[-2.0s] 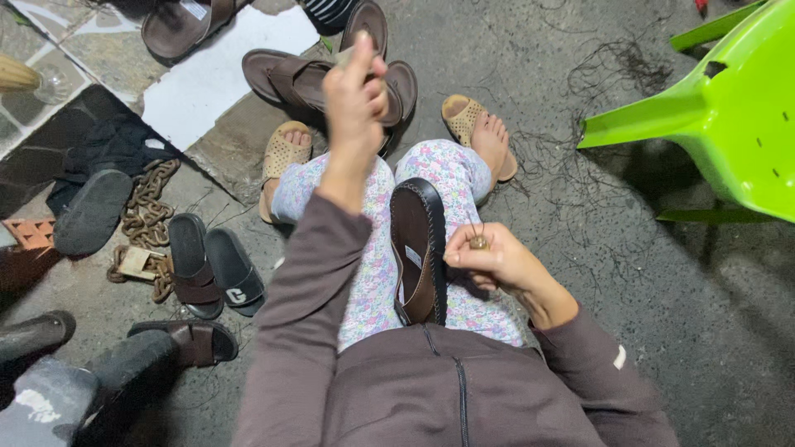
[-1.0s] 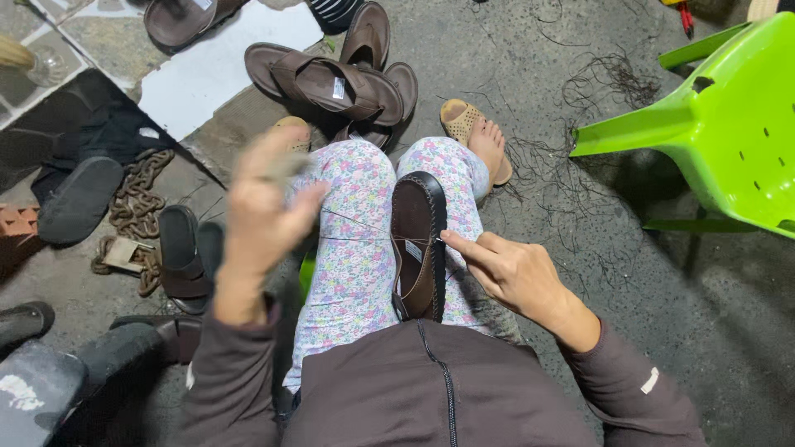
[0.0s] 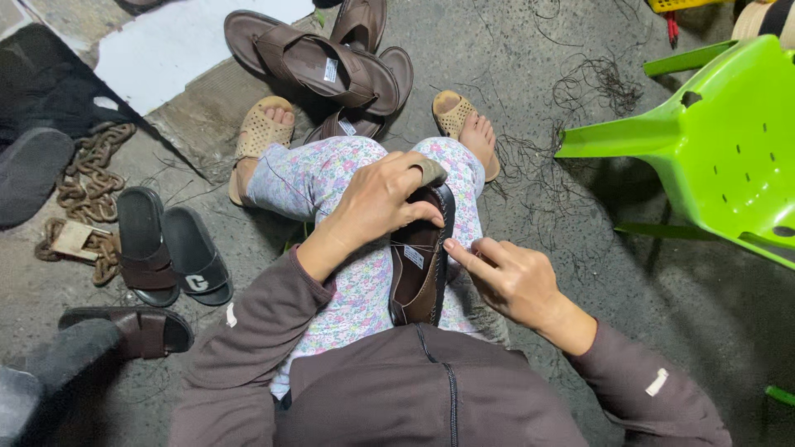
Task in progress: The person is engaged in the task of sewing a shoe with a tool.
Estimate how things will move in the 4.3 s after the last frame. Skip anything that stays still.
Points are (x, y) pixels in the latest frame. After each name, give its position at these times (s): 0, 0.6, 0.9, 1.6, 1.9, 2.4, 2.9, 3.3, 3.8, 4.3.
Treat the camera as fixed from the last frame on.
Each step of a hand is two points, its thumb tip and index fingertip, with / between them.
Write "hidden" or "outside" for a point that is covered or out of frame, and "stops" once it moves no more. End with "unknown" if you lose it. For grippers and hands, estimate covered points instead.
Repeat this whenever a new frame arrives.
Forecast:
wooden-handled sewing awl: (470, 253) (463, 254) (461, 254) (463, 254) (467, 253) (514, 266) (493, 277) (465, 274) (488, 278) hidden
dark sewing thread: (411, 246) (411, 246) (419, 249) (335, 244) (333, 246) (466, 254) (353, 232) (347, 232) (421, 242) (475, 253)
left hand: (447, 221)/(412, 195) (446, 218)/(417, 198) (404, 260)/(391, 264) (421, 256)/(429, 231) (427, 252)/(428, 223) (425, 223)/(438, 211) (442, 269)/(433, 261) (433, 261)/(426, 268) (421, 252)/(414, 263) (421, 251)/(424, 228)
right hand: (475, 264)/(450, 246) (463, 264)/(445, 250) (464, 260)/(447, 251) (466, 260)/(449, 247) (474, 268)/(453, 250) (526, 277)/(494, 257) (457, 273)/(459, 264) (459, 282)/(457, 272) (488, 270)/(476, 262) unknown

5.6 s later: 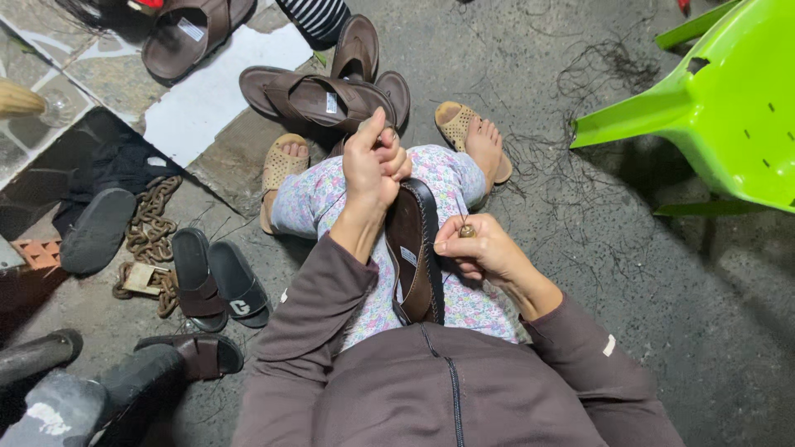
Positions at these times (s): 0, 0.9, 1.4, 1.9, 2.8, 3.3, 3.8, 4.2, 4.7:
wooden-handled sewing awl: (466, 231) (462, 247) (463, 244) (457, 244) (449, 244) (449, 245) (475, 251) (486, 261) (455, 256)
dark sewing thread: (458, 225) (355, 237) (404, 243) (404, 243) (410, 249) (331, 257) (433, 247) (455, 255) (422, 245)
left hand: (378, 110)/(387, 143) (239, 196)/(216, 196) (424, 217)/(394, 200) (429, 217)/(392, 196) (405, 265)/(395, 263) (404, 244)/(408, 230) (415, 248)/(413, 223) (414, 247)/(413, 222) (406, 243)/(404, 226)
right hand: (437, 249)/(438, 247) (465, 258)/(438, 235) (466, 253)/(436, 237) (461, 253)/(437, 239) (449, 249)/(434, 240) (454, 253)/(433, 237) (486, 264)/(450, 240) (487, 268)/(465, 250) (442, 257)/(444, 260)

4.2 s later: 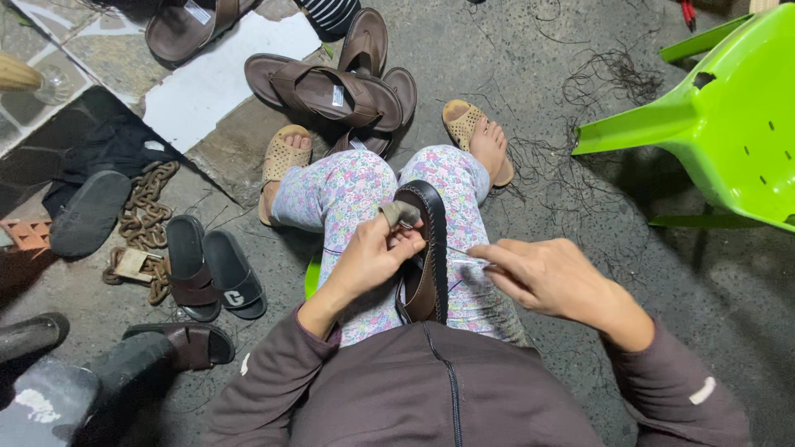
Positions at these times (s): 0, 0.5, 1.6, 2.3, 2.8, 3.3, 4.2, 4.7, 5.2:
brown leather sandal with black sole: (424, 253) (421, 251) (421, 254) (422, 254) (424, 261) (426, 266) (432, 266) (414, 270) (412, 276)
wooden-handled sewing awl: (493, 263) (461, 257) (463, 254) (476, 235) (731, 321) (759, 281) (476, 257) (446, 268) (448, 273)
dark sewing thread: (461, 256) (427, 245) (441, 252) (343, 254) (508, 263) (432, 295) (350, 248) (357, 261) hidden
left hand: (420, 246)/(420, 222) (411, 242)/(410, 225) (416, 241)/(408, 242) (420, 244)/(395, 263) (408, 253)/(394, 232) (353, 299)/(351, 287) (418, 274)/(418, 262) (405, 303)/(399, 300) (425, 200)/(432, 206)
right hand: (494, 270)/(472, 252) (448, 257)/(450, 261) (454, 252)/(449, 241) (483, 200)/(468, 221) (755, 349)/(720, 345) (708, 266)/(746, 243) (468, 253)/(462, 221) (429, 281)/(430, 244) (445, 286)/(429, 253)

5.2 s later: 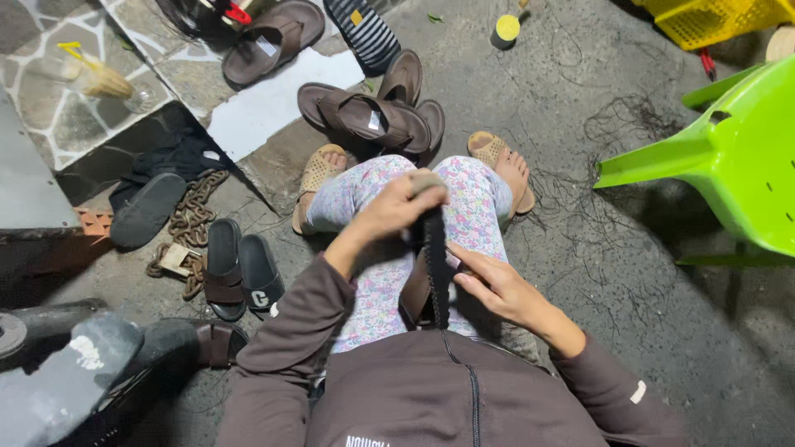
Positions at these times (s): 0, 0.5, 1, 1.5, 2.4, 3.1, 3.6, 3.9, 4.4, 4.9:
brown leather sandal with black sole: (429, 261) (413, 257) (410, 255) (401, 255) stops
wooden-handled sewing awl: (462, 264) (448, 254) (445, 250) (444, 243) (432, 236) (426, 234) (433, 236) (429, 236) (422, 234) (432, 237)
left hand: (445, 191)/(451, 199) (423, 176)/(423, 203) (426, 175)/(424, 206) (446, 163)/(429, 200) (454, 167)/(431, 203) (456, 171)/(429, 201) (458, 176)/(435, 204) stops
right hand: (459, 277)/(446, 245) (450, 262)/(430, 242) (452, 260)/(426, 239) (450, 256)/(427, 242) (430, 249)/(417, 241) (418, 246)/(408, 239) (433, 247)/(414, 239) (426, 248)/(412, 242) (408, 245)/(404, 239) (430, 248)/(414, 241)

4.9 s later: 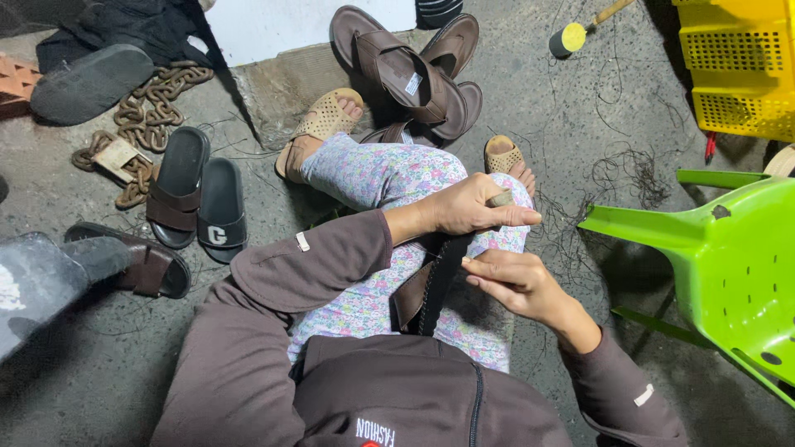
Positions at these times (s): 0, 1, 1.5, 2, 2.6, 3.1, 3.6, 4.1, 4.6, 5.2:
brown leather sandal with black sole: (434, 273) (442, 277) (448, 281) (464, 278) (456, 281) (449, 284) (448, 285) (451, 290) (446, 279) (433, 269)
wooden-handled sewing awl: (479, 267) (488, 273) (490, 278) (541, 301) (479, 297) (513, 290) (502, 307) (484, 292) (477, 287) (479, 272)
left hand: (535, 216)/(491, 228) (530, 219)/(485, 231) (528, 223)/(486, 235) (488, 227)/(478, 221) (479, 313)/(459, 241) (457, 306)/(437, 275) (448, 318)/(410, 296) (490, 248)/(494, 235) (508, 230)/(511, 223) (539, 190)/(526, 211)
right hand: (471, 277)/(459, 265) (482, 287)/(467, 268) (495, 292)/(477, 265) (542, 309)/(545, 263) (493, 279)/(502, 255) (507, 289)/(523, 255) (495, 313)/(490, 281) (484, 305)/(471, 277) (477, 299)/(460, 271) (479, 288)/(457, 270)

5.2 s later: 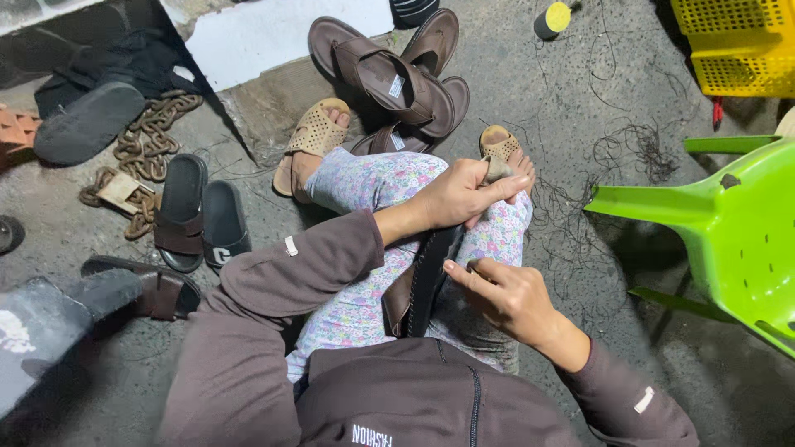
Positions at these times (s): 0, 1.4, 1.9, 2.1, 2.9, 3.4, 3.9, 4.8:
brown leather sandal with black sole: (422, 271) (427, 267) (430, 269) (432, 269) (431, 274) (433, 273) (435, 273) (440, 271)
left hand: (520, 182)/(510, 204) (442, 295)/(401, 294) (442, 297)/(399, 298) (442, 299)/(399, 298) (410, 244)/(404, 240) (412, 265)/(390, 262) (416, 262)/(423, 261) (408, 271)/(412, 263)
right hand: (474, 285)/(449, 269) (453, 276)/(439, 265) (467, 284)/(447, 270) (471, 285)/(446, 271) (460, 281)/(456, 273) (458, 281)/(457, 272) (459, 280)/(455, 273) (467, 282)/(460, 272)

